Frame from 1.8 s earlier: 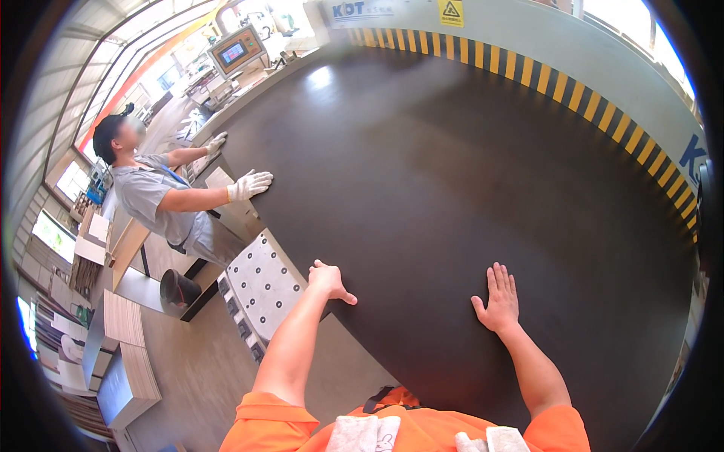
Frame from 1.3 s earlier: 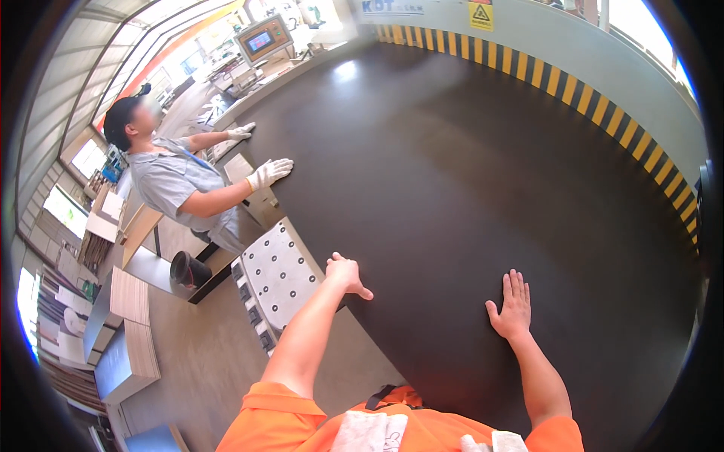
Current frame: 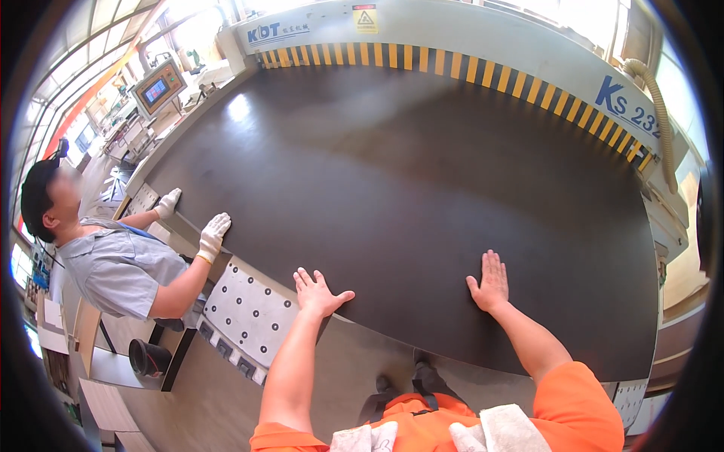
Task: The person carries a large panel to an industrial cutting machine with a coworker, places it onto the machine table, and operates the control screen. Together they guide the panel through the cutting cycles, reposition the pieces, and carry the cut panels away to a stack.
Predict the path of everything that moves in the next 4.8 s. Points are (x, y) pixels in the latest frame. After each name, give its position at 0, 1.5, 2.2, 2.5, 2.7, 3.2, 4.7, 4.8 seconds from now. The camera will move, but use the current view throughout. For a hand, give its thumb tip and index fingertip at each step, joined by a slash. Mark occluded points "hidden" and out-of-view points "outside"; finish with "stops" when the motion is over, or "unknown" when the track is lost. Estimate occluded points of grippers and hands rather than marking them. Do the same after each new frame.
large dark panel: (407, 192) (364, 193) (378, 182) (373, 185) (376, 179) (427, 164) (446, 130) (446, 128)
left hand: (352, 296)/(313, 271) (340, 273)/(311, 263) (338, 285)/(310, 271) (340, 277)/(312, 264) (349, 259)/(321, 247) (367, 207)/(342, 199) (401, 142)/(380, 139) (402, 141)/(381, 137)
right hand: (471, 278)/(488, 254) (489, 282)/(503, 257) (487, 300)/(502, 272) unknown

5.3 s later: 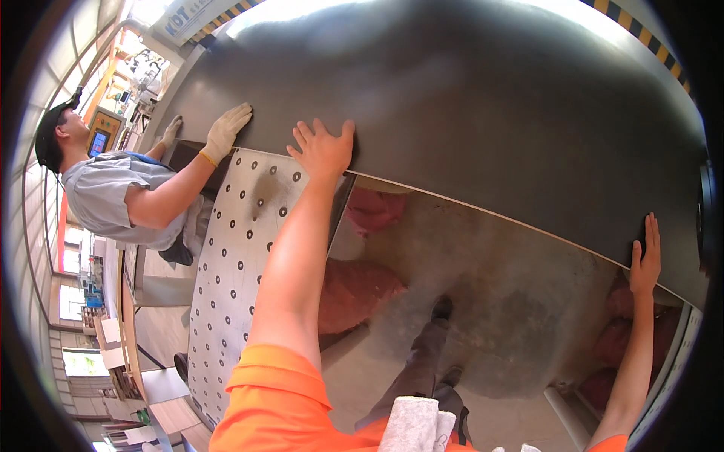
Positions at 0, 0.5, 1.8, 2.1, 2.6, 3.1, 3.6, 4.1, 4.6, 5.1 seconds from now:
large dark panel: (441, 96) (465, 105) (492, 147) (497, 146) (514, 126) (547, 105) (485, 65) (397, 63) (371, 58) (384, 61)

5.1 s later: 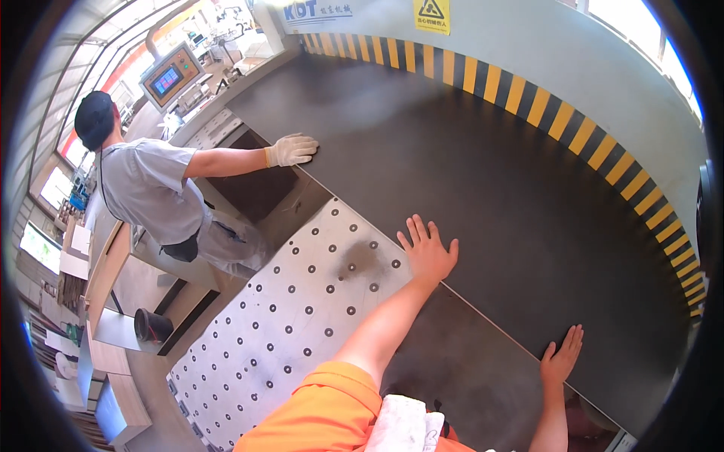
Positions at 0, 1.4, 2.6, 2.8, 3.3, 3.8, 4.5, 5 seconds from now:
large dark panel: (481, 192) (436, 166) (456, 163) (480, 174) (512, 217) hidden hidden (519, 216)
right hand: (556, 347)/(576, 326) (558, 324)/(575, 313) (560, 325)/(577, 313) (560, 329)/(576, 316) (553, 337)/(574, 322) unknown

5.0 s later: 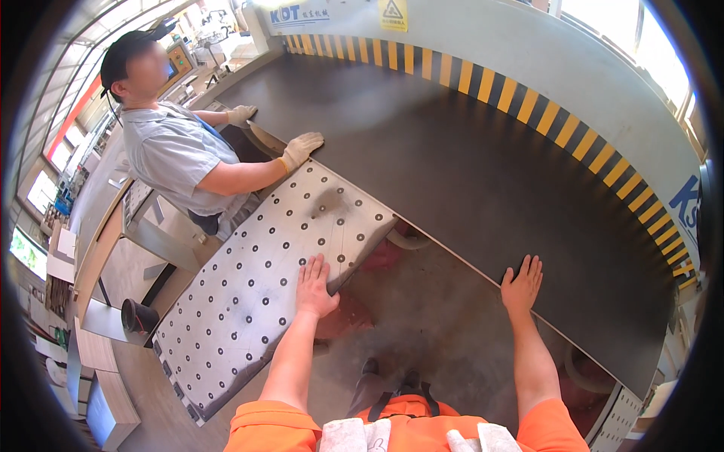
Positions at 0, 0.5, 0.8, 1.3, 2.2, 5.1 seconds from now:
large dark panel: (462, 166) (458, 166) (455, 162) (442, 161) (432, 178) (543, 121)
right hand: (513, 271)/(531, 257) (513, 271)/(531, 257) (504, 266)/(522, 251) (479, 246)/(499, 231) (466, 277)/(489, 259) (534, 126)/(538, 128)

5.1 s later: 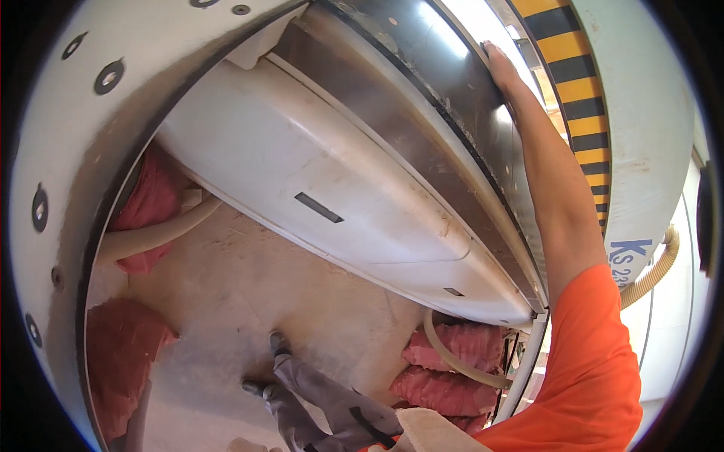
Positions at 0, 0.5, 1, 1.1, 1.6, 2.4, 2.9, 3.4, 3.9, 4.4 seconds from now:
large dark panel: (498, 40) (498, 33) (464, 24) (445, 1) outside outside outside hidden hidden hidden
right hand: (487, 40)/(482, 45) (489, 37)/(486, 44) (472, 51)/(477, 55) (478, 49)/(483, 56) (434, 14)/(421, 20) (432, 26)/(423, 17) (438, 30)/(431, 22) (390, 21)/(391, 28) (373, 22)/(363, 26) (291, 337)/(284, 328)

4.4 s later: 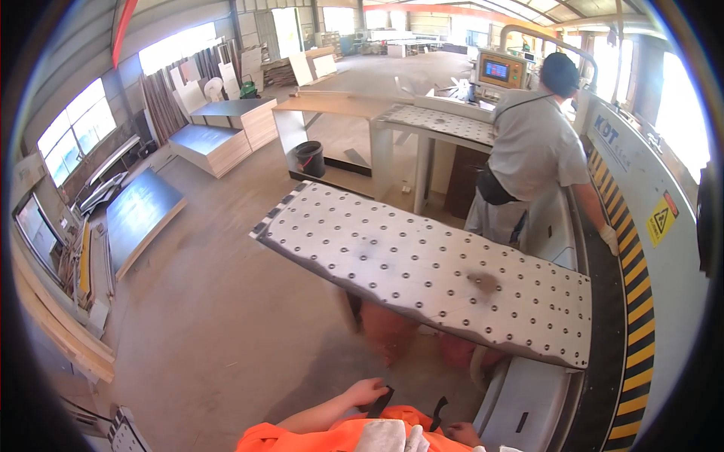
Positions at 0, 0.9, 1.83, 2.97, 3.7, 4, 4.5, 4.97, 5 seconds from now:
left hand: (383, 391)/(377, 384) (318, 390)/(314, 386) (317, 390)/(313, 386) (314, 393)/(310, 389) (306, 394)/(303, 389) (309, 391)/(306, 386) stops
right hand: (450, 429)/(450, 427) (423, 434)/(424, 433) (428, 427)/(426, 430) (430, 424)/(426, 438) (382, 381)/(408, 345) (348, 371)/(369, 322) (340, 376)/(351, 324) stops

